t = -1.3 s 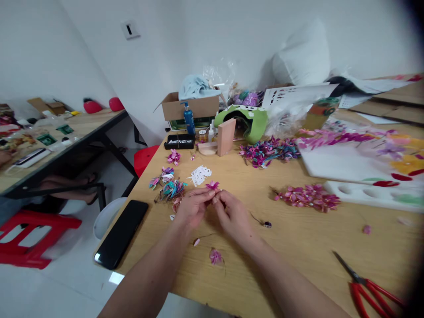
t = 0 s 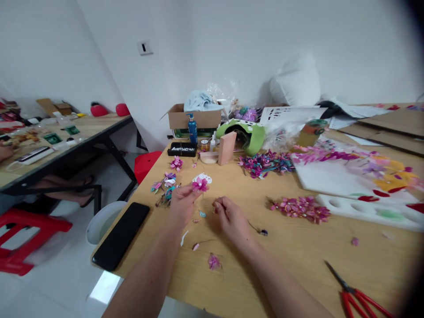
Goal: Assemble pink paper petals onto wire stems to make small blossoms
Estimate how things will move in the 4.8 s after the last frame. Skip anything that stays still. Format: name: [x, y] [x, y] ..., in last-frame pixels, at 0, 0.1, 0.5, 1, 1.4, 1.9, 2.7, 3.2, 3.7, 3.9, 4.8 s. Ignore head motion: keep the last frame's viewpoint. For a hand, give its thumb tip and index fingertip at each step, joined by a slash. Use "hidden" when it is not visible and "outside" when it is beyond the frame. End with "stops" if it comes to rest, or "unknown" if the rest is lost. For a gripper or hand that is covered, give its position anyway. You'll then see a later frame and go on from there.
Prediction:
magenta blossom with pearl center: [200, 185] [200, 183] [203, 185] [207, 194] [216, 203] [204, 201] [191, 207] [162, 194] [166, 195] [153, 190] [133, 196]
small pink blossom on wire stem: [213, 261] [213, 261] [213, 266] [237, 200] [234, 205] [241, 206] [231, 212] [217, 267] [211, 273] stops
pale pink bud on wire stem: [196, 246] [196, 246] [196, 246] [196, 246] [196, 246] [196, 246] [196, 246] [196, 246] [194, 249] [195, 223] [179, 226]
left hand: [204, 190]/[204, 188] [204, 189]/[203, 188] [206, 190]/[206, 187] [211, 201]/[211, 197] [218, 210]/[220, 209] [208, 209]/[210, 207] [189, 211]/[194, 214] [166, 202]/[168, 203] [168, 203]/[171, 205] [158, 195]/[160, 197] [145, 202]/[146, 204]
right hand: [217, 205]/[214, 211] [215, 207]/[212, 212] [213, 264]/[220, 271] [237, 199]/[236, 202] [236, 202]/[234, 206] [243, 205]/[241, 208] [230, 212]/[229, 217] [214, 262]/[221, 268] [197, 246]/[192, 251] [197, 245]/[196, 255] [175, 225]/[170, 228]

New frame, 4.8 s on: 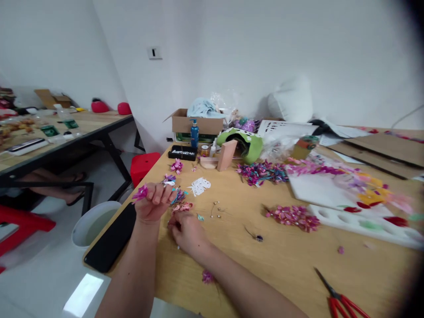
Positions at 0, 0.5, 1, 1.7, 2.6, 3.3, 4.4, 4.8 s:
magenta blossom with pearl center: [140, 193] [161, 194] [199, 193] [221, 187] [253, 237] [265, 211] [275, 222] [274, 221]
red-handled scissors: [337, 299] [337, 299] [337, 299] [337, 299] [333, 298] [298, 249] [297, 257] [299, 257]
pale pink bud on wire stem: [176, 227] [167, 228] stops
left hand: [153, 200]/[150, 202] [172, 205]/[167, 203] [200, 199]/[199, 197] [226, 194]/[226, 195] [263, 250]/[256, 244] [274, 220]/[269, 219] [278, 228]/[279, 230] [277, 228]/[278, 230]
right hand: [174, 226]/[168, 228] [219, 218]/[215, 218] [258, 236]/[255, 232] [224, 199]/[221, 211] outside [291, 256]/[298, 260] [290, 268]/[309, 276] [289, 266]/[307, 277]

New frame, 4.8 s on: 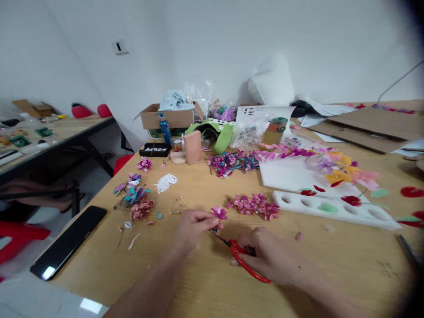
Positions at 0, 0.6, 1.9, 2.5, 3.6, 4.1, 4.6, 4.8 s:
magenta blossom with pearl center: [219, 213] [218, 212] [208, 201] [215, 211] [207, 213] [199, 210] [139, 206] [126, 206]
red-handled scissors: [235, 248] [236, 249] [244, 284] [265, 264] [275, 272] stops
left hand: [221, 219]/[223, 222] [220, 218]/[222, 222] [211, 209]/[210, 210] [215, 214]/[217, 223] [206, 219]/[209, 227] [200, 216]/[205, 216] [139, 214]/[138, 210] [127, 219]/[126, 214]
right hand: [231, 258]/[250, 267] [234, 257]/[253, 267] [259, 298]/[257, 286] [282, 276]/[281, 273] unknown

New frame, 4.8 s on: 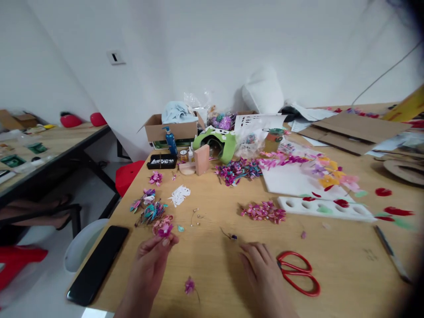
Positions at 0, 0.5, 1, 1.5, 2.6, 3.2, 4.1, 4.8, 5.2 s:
magenta blossom with pearl center: [164, 230] [179, 240] [222, 245] [234, 240] [232, 220] [204, 214] [179, 214] [176, 224] [183, 227]
red-handled scissors: [288, 269] [288, 269] [288, 269] [288, 269] [288, 269] [288, 269] [288, 269] [288, 269] [279, 266]
small dark thread spool: [234, 237] [231, 241] [240, 257] [251, 263] [249, 244] [250, 241] [260, 257] [255, 257] [251, 257]
left hand: [169, 242]/[164, 237] [182, 251]/[180, 248] [227, 255]/[225, 252] [239, 251]/[237, 248] [237, 230]/[234, 226] [209, 223]/[206, 219] [183, 222]/[181, 218] [182, 234]/[178, 230] [189, 238]/[185, 232]
right hand: [242, 255]/[237, 249] [235, 243]/[231, 246] [245, 259]/[241, 262] [249, 265]/[245, 257] [243, 246]/[239, 239] [247, 244]/[240, 244] [251, 256]/[249, 259] [242, 265]/[246, 265] [272, 268]/[276, 263]

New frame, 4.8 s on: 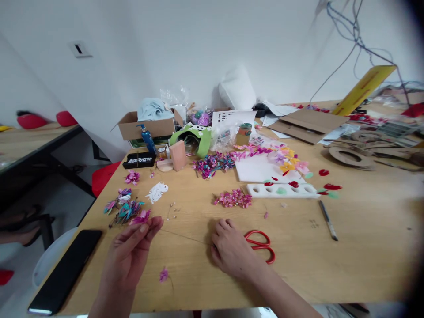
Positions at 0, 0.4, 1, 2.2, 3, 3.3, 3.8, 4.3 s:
magenta blossom with pearl center: [142, 217] [150, 219] [168, 233] [181, 240] [181, 239] [178, 235] [179, 239] [175, 236]
red-handled scissors: [258, 246] [244, 244] [251, 246] stops
left hand: [148, 226]/[143, 223] [155, 229]/[152, 224] [172, 243]/[170, 239] [181, 248]/[183, 245] [183, 247]/[184, 244] [180, 244]/[179, 241] stops
right hand: [212, 248]/[216, 247] [238, 247]/[241, 242] [179, 259]/[178, 235] [193, 242]/[194, 251] [193, 239]/[192, 247] [193, 239]/[193, 247] [191, 241]/[190, 248] [191, 242]/[191, 251]

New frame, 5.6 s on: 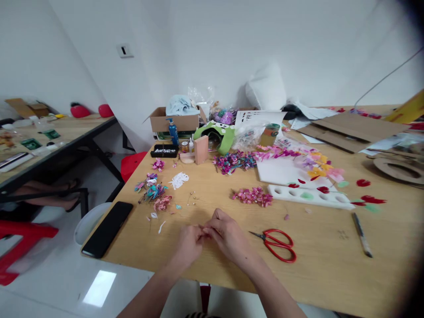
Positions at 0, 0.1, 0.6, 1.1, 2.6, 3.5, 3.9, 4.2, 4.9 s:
magenta blossom with pearl center: [205, 232] [212, 238] [203, 222] hidden [214, 241] [207, 225] [214, 244] [209, 232] [202, 220]
left hand: [205, 237]/[211, 244] [207, 241]/[215, 249] [203, 227]/[205, 228] [203, 233]/[208, 241] [209, 239]/[216, 247] [200, 230]/[208, 229] [209, 241]/[215, 250] [209, 235]/[212, 240] [204, 225]/[203, 223]
right hand: [208, 228]/[205, 236] [210, 225]/[208, 234] [216, 228]/[216, 238] [211, 229]/[210, 238] [216, 226]/[216, 233] [210, 239]/[203, 241] [215, 228]/[213, 237] [217, 226]/[217, 234] [210, 235]/[207, 243]

